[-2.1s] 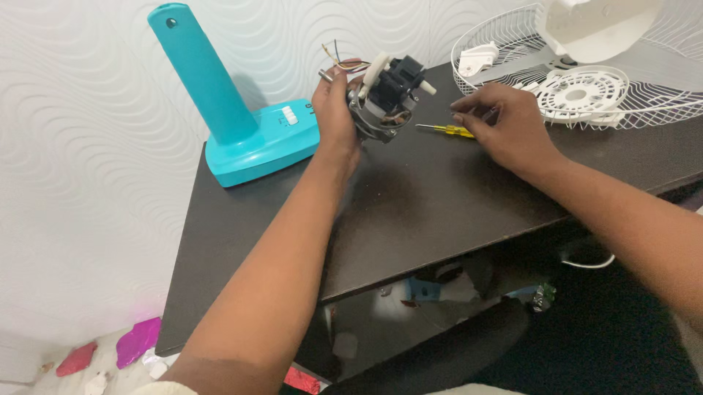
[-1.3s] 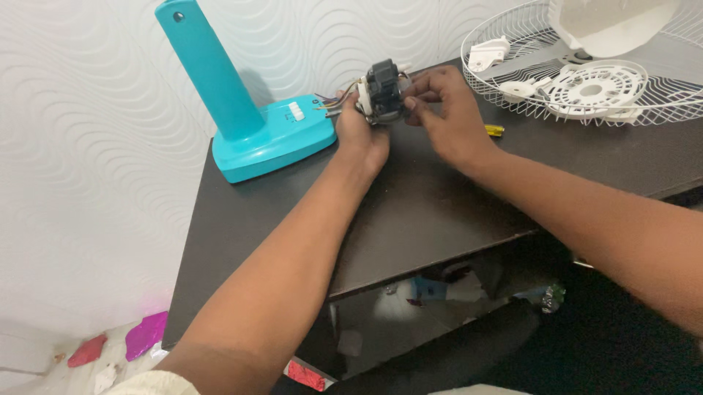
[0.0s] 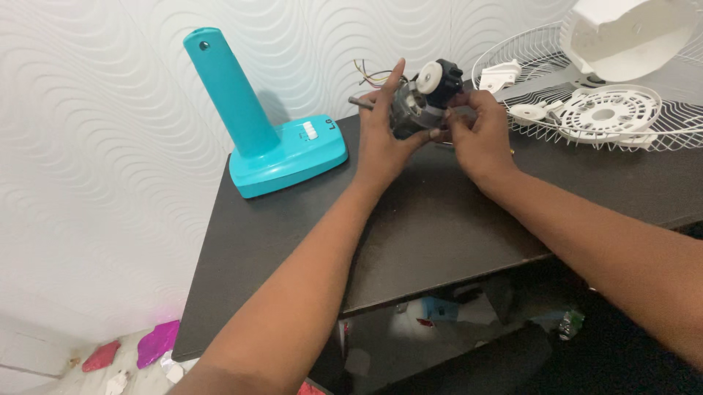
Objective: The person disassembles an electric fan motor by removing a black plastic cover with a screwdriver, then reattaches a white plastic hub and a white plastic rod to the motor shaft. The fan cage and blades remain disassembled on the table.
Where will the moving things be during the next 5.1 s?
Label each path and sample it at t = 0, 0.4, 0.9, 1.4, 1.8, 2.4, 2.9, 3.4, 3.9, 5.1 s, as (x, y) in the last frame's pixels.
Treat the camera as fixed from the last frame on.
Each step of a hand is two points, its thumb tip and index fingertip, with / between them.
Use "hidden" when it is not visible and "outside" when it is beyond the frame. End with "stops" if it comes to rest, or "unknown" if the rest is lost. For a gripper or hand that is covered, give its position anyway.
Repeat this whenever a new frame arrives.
fan motor with black gearbox: (423, 99) (418, 102) (414, 103) (410, 108) (402, 105) (378, 95) (376, 96) (380, 95) stops
left hand: (436, 140)/(401, 63) (428, 140)/(405, 75) (428, 142)/(410, 69) (420, 151)/(405, 84) (428, 138)/(399, 76) (406, 124)/(359, 82) (409, 121)/(359, 86) (410, 120)/(360, 81) (413, 117)/(361, 82) (418, 122)/(369, 82)
right hand: (448, 115)/(449, 109) (439, 114)/(442, 111) (436, 117)/(438, 109) (432, 121)/(431, 106) (433, 115)/(435, 110) (417, 137)/(394, 107) (415, 138)/(401, 102) (420, 136)/(405, 104) (419, 122)/(422, 115) (409, 107)/(410, 101)

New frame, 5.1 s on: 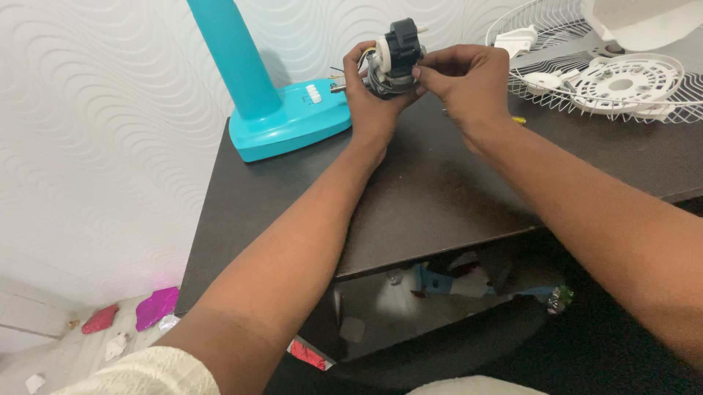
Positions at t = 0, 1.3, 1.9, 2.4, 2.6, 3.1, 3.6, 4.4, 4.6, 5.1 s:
yellow screwdriver: (515, 120) (515, 120) (515, 120) (515, 120) (515, 120) (515, 120) (515, 120) (466, 112) (483, 118) (473, 50)
right hand: (417, 71)/(418, 65) (426, 73)/(426, 72) (424, 69)/(426, 62) (422, 73)/(424, 69) (422, 72)/(427, 66) (425, 71)/(430, 69) (429, 75)/(433, 71) (472, 104)/(474, 89) (488, 123)/(489, 111) (476, 54)/(475, 43)

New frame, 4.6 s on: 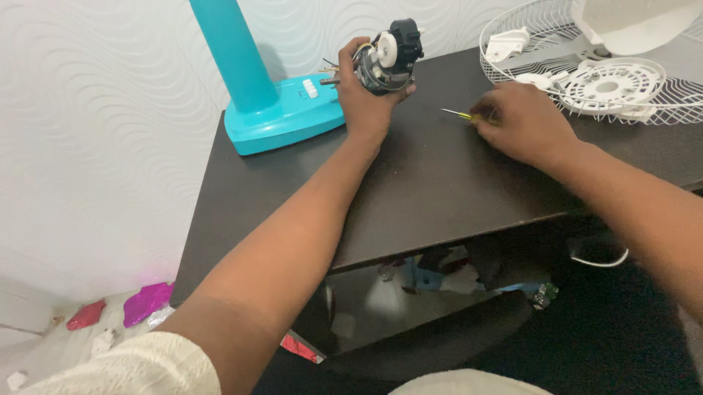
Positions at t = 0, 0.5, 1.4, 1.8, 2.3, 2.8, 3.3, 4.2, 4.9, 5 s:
yellow screwdriver: (473, 117) (465, 51) (443, 49) (441, 49) (439, 55) (455, 49) (459, 44) (446, 50) (449, 43) (451, 40)
right hand: (478, 123)/(479, 111) (467, 55)/(466, 44) (446, 52)/(450, 48) (448, 52)/(451, 49) (442, 55)/(451, 50) (452, 54)/(463, 36) (448, 50)/(472, 40) (448, 48)/(473, 33) (455, 52)/(460, 23) (446, 49)/(464, 26)

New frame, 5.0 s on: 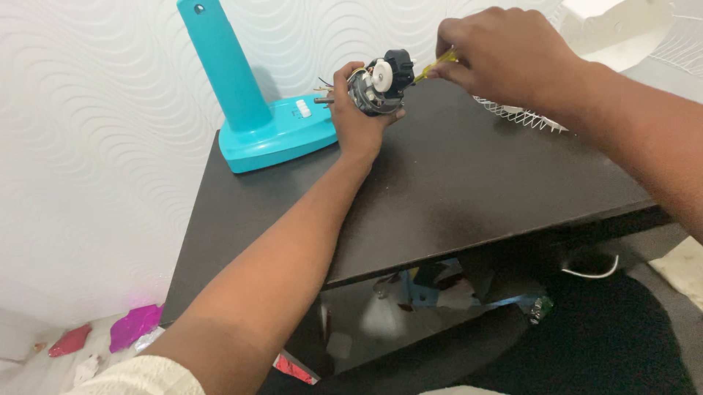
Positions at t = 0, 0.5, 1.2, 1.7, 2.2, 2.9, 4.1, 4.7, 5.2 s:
fan motor with black gearbox: (379, 84) (380, 83) (379, 82) (379, 79) (381, 83) (382, 82) (413, 103) (421, 110) (420, 111)
yellow screwdriver: (440, 63) (433, 74) (435, 66) (435, 66) (430, 72) (438, 68) (462, 107) (460, 128) (457, 130)
left hand: (405, 114)/(360, 67) (406, 111)/(363, 66) (406, 110)/(361, 65) (404, 111)/(362, 65) (406, 112)/(362, 66) (408, 110)/(364, 65) (419, 142)/(406, 76) (428, 149)/(418, 80) (427, 153)/(417, 84)
right hand: (437, 70)/(454, 48) (438, 68)/(466, 56) (442, 69)/(445, 45) (429, 70)/(455, 48) (428, 63)/(452, 52) (439, 82)/(445, 57) (460, 111)/(467, 101) (460, 139)/(466, 125) (454, 130)/(464, 145)

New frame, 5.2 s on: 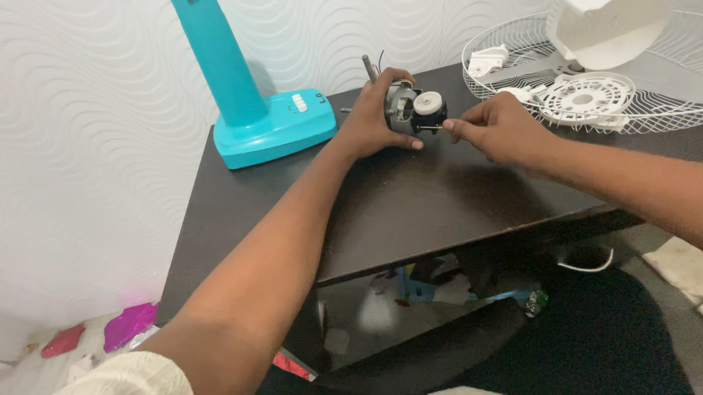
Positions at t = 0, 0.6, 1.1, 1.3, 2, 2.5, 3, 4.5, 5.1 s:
fan motor with black gearbox: (412, 109) (411, 110) (418, 115) (420, 117) (417, 116) (417, 116) (416, 118) (396, 99) (398, 99)
yellow screwdriver: (448, 127) (448, 128) (449, 135) (451, 139) (453, 138) (451, 140) (450, 139) (471, 139) (471, 139)
left hand: (419, 151)/(408, 82) (418, 150)/(405, 85) (423, 146)/(414, 88) (422, 147)/(418, 90) (417, 155)/(424, 91) (416, 156)/(425, 89) (413, 155)/(424, 89) (409, 130)/(385, 74) (412, 130)/(388, 76)
right hand: (446, 127)/(456, 142) (454, 126)/(457, 137) (462, 146)/(458, 130) (457, 150)/(455, 139) (459, 148)/(457, 135) (452, 142)/(455, 144) (451, 135)/(451, 151) (514, 105)/(493, 81) (523, 107)/(511, 81)

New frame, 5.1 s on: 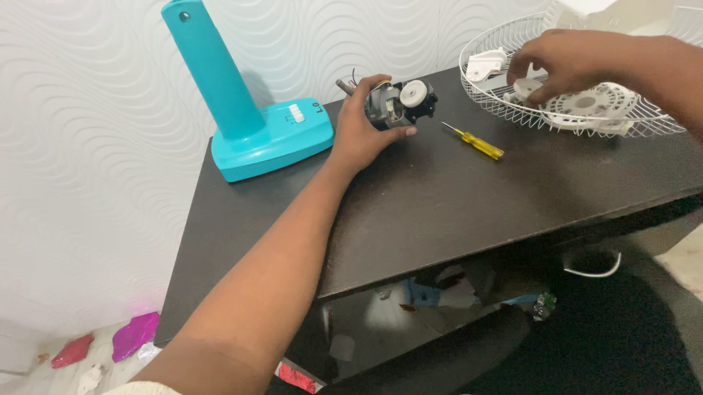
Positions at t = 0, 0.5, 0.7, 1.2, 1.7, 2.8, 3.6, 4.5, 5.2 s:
fan motor with black gearbox: (398, 104) (398, 105) (398, 104) (399, 106) (398, 105) (388, 91) (373, 83) stops
yellow screwdriver: (475, 142) (475, 142) (475, 142) (475, 142) (475, 142) (475, 142) hidden hidden (456, 132)
round white plastic hub: (527, 87) hidden hidden hidden hidden (552, 98) stops
white plastic motor cover: (610, 14) (616, 26) (617, 25) (610, 33) stops
small metal screw: hidden hidden hidden hidden hidden (443, 91) (391, 89) hidden hidden
left hand: (413, 136)/(387, 80) (412, 136)/(387, 79) (412, 136)/(386, 80) (413, 136)/(386, 79) (413, 136)/(386, 78) (411, 118)/(374, 68) (402, 107)/(358, 64) (396, 103)/(352, 64) (403, 104)/(356, 65)
right hand: (528, 107)/(515, 81) (516, 101)/(510, 89) (508, 102)/(499, 95) (515, 101)/(504, 91) (514, 100)/(501, 93) (447, 95)/(455, 89) (398, 94)/(404, 87) (399, 104)/(386, 78) (460, 135)/(466, 128)

